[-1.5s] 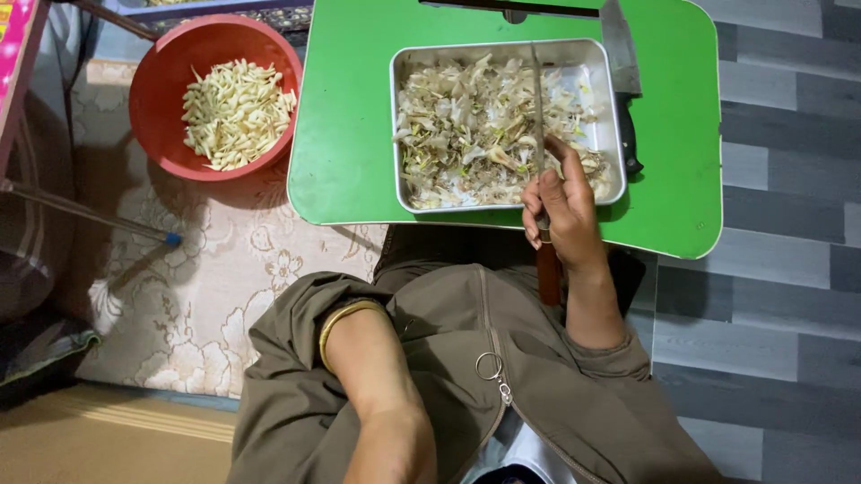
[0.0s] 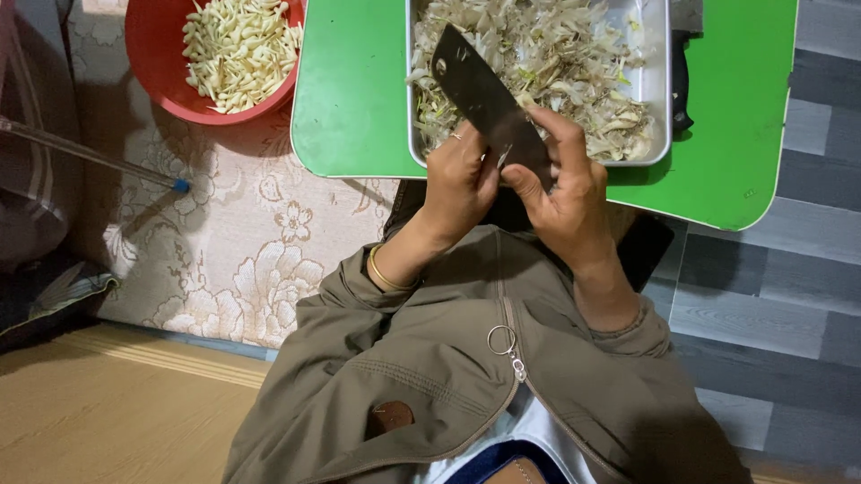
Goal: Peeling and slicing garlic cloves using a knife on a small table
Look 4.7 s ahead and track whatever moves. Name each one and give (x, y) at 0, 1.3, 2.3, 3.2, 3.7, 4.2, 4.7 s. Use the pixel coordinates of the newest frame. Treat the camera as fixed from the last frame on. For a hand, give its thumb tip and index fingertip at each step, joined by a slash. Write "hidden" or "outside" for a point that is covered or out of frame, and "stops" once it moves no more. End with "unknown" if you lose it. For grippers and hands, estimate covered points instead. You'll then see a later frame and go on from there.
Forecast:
cleaver with wooden handle: (500, 114) (493, 150) (580, 90) (478, 146) (472, 137) (569, 91) (527, 120)
slender garlic clove: hidden hidden (505, 113) hidden hidden (504, 131) (493, 127)
left hand: (496, 148)/(494, 148) (495, 164)/(490, 176) (506, 136)/(501, 101) (483, 149)/(489, 120) (475, 149)/(482, 152) (500, 143)/(495, 131) (497, 141)/(488, 112)
right hand: (506, 168)/(535, 105) (504, 200)/(527, 129) (580, 110)/(579, 91) (500, 198)/(513, 127) (488, 193)/(504, 126) (561, 114)/(578, 64) (549, 170)/(550, 100)

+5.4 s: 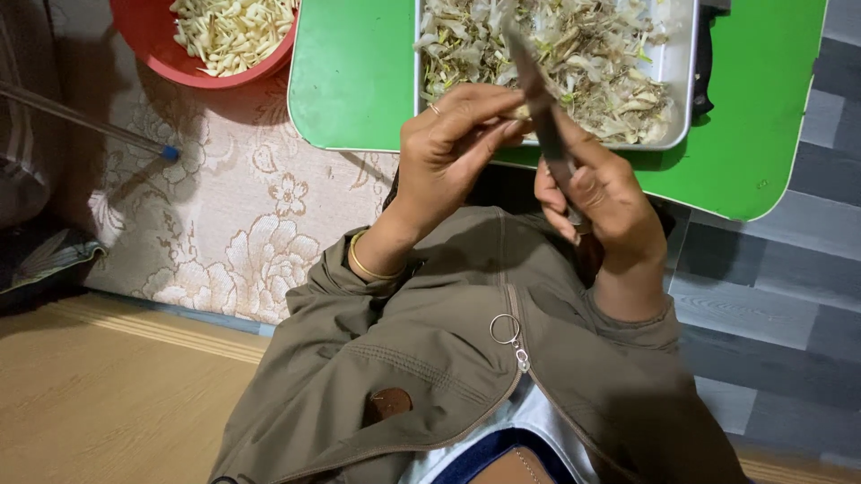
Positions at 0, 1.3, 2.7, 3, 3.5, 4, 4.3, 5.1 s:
cleaver with wooden handle: (549, 132) (573, 121) (591, 113) (552, 126) (528, 124) (561, 104) (541, 117) (531, 119)
slender garlic clove: (519, 112) (519, 111) (531, 104) (532, 120) (533, 104) (512, 92) (509, 95) (541, 100)
left hand: (513, 127)/(518, 98) (508, 126)/(506, 95) (523, 124)/(533, 98) (517, 125)/(532, 108) (507, 108)/(533, 90) (494, 80)/(521, 80) (496, 83)/(516, 87) (519, 116)/(538, 95)
right hand: (575, 177)/(538, 115) (600, 152)/(563, 204) (595, 151)/(574, 93) (574, 172)/(559, 97) (558, 172)/(557, 93) (573, 140)/(560, 91) (561, 170)/(555, 72) (559, 170)/(570, 74)

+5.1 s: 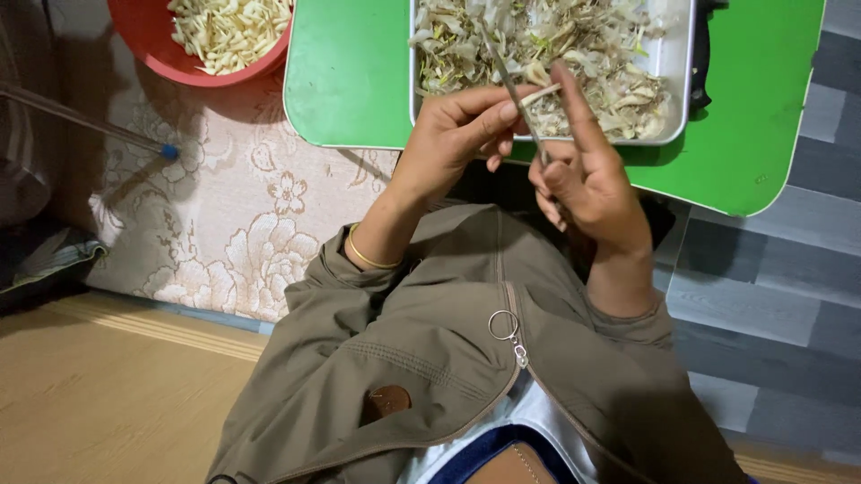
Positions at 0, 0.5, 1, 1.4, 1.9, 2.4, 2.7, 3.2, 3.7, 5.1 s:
cleaver with wooden handle: (525, 114) (520, 121) (553, 131) (444, 144) (403, 129) (400, 121) (403, 124) (404, 127) (446, 90) (688, 113)
slender garlic clove: (535, 95) (532, 104) (504, 108) (361, 137) (381, 144) (398, 141) (401, 141) hidden hidden hidden
left hand: (514, 112)/(533, 90) (520, 134)/(527, 106) (491, 126)/(502, 96) (363, 150)/(355, 132) (389, 152)/(380, 135) (402, 154)/(397, 149) (404, 153)/(402, 150) (397, 149)/(394, 145) (270, 42)/(269, 42) (509, 158)/(515, 143)
right hand: (553, 165)/(565, 68) (556, 177)/(561, 75) (557, 156)/(557, 79) (474, 199)/(465, 156) (431, 164)/(425, 144) (432, 150)/(461, 144) (435, 154)/(459, 145) (440, 153)/(464, 143) (457, 136)/(462, 139) (661, 123)/(634, 120)

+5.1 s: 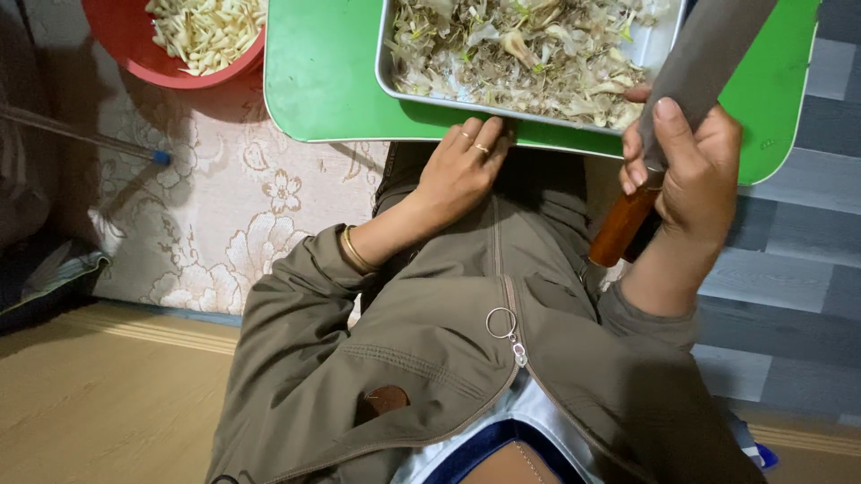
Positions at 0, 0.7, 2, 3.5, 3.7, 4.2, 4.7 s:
cleaver with wooden handle: (689, 87) (711, 102) (685, 98) (598, 50) (586, 52) (558, 68) (598, 41)
left hand: (503, 145)/(509, 130) (490, 98)/(501, 81) unknown
right hand: (660, 100)/(632, 98) (682, 116)/(658, 108) (715, 109)/(644, 62) (607, 72)/(585, 105) (599, 89)/(570, 48) (557, 121)/(564, 35) (595, 87)/(606, 17)

